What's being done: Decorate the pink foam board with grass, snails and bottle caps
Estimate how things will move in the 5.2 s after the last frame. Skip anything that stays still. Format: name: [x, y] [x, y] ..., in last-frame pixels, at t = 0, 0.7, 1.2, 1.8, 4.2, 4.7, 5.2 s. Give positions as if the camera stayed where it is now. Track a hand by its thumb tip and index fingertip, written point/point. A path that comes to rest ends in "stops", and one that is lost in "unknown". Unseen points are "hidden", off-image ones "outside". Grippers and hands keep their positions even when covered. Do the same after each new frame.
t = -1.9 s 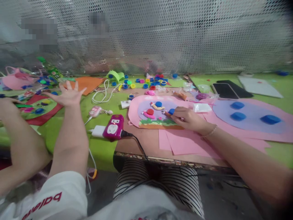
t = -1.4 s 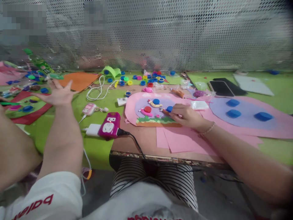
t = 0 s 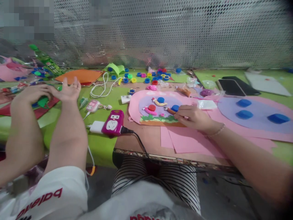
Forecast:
left hand: [54, 77]/[68, 75] [52, 84]/[63, 91] [75, 85]/[68, 90] [70, 85]/[64, 90] unknown
right hand: [176, 115]/[180, 121] [182, 113]/[190, 120] [180, 116]/[189, 122] [179, 115]/[190, 122] [185, 100]/[181, 98] [185, 99]/[182, 96] [187, 98]/[183, 93]

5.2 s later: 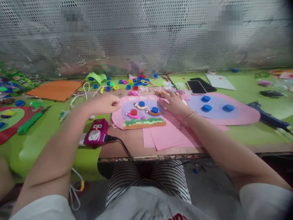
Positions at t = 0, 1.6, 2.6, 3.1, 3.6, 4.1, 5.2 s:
white clay in clear plastic bag: [185, 103] [185, 103] hidden hidden hidden [173, 105] [153, 107]
left hand: [117, 107]/[109, 107] [128, 110]/[125, 113] [127, 113]/[123, 115] [128, 114]/[124, 116] [129, 114]/[125, 118] [129, 114]/[124, 118] [143, 132]/[148, 113]
right hand: [163, 100]/[160, 96] [162, 103]/[161, 101] [170, 100]/[164, 99] [168, 105]/[168, 103] unknown

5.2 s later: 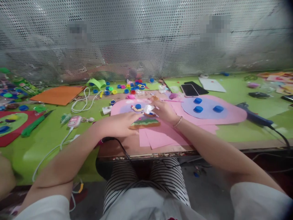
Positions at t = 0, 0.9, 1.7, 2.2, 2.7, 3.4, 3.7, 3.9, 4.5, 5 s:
white clay in clear plastic bag: [148, 109] [143, 121] [144, 120] [142, 119] [145, 117] [137, 118] stops
left hand: [138, 131]/[143, 114] [148, 126]/[145, 117] [151, 123]/[148, 121] [151, 121]/[146, 121] [150, 119]/[148, 119] [145, 116]/[143, 113] [145, 114]/[143, 111] [144, 114]/[144, 111] [146, 117]/[145, 115] [143, 112]/[143, 110]
right hand: [152, 108]/[148, 108] [147, 124]/[148, 120] unknown

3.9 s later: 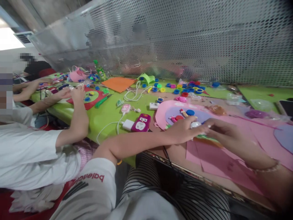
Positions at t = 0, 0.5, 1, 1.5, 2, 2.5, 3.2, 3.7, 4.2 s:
white clay in clear plastic bag: [196, 125] [195, 128] [195, 125] [196, 124] [200, 127] [198, 131] [200, 130] [197, 133] [194, 139]
left hand: [211, 126]/[203, 120] [211, 129]/[204, 126] [208, 123]/[202, 119] [211, 126]/[204, 123] [207, 124]/[200, 125] [211, 128]/[202, 129] [202, 118]/[199, 123] [206, 126]/[203, 126] [207, 128]/[203, 129]
right hand: [202, 129]/[203, 130] [201, 136]/[196, 138] [210, 128]/[204, 127] [232, 121]/[216, 116] [202, 131]/[203, 130] [203, 132]/[206, 134] [208, 130]/[201, 122] [204, 134]/[200, 135] [202, 138]/[207, 147]

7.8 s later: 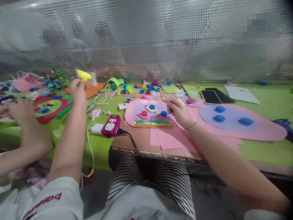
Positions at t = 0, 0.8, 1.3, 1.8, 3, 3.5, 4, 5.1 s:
yellow clay in clear plastic bag: hidden [150, 106] [148, 104] [149, 107] [153, 112] stops
right hand: [167, 103]/[166, 103] [159, 106]/[162, 109] [161, 107]/[160, 103] [158, 107]/[160, 109] [151, 124]/[157, 122] [151, 119]/[156, 121] [153, 121]/[157, 120] [160, 118]/[160, 120]

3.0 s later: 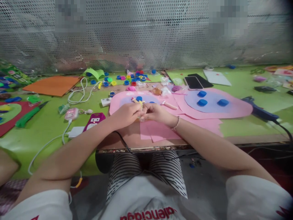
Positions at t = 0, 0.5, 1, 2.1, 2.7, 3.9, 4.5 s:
left hand: [142, 111]/[136, 115] [144, 110]/[139, 113] [145, 112]/[140, 114] [139, 109]/[137, 115] [138, 109]/[135, 114] [143, 111]/[139, 108] [140, 105]/[136, 105]
right hand: [139, 119]/[145, 116] [139, 113]/[144, 115] [140, 116]/[146, 114] [148, 111]/[149, 113] [144, 110]/[139, 110] [142, 109]/[141, 110] [144, 105]/[148, 110]

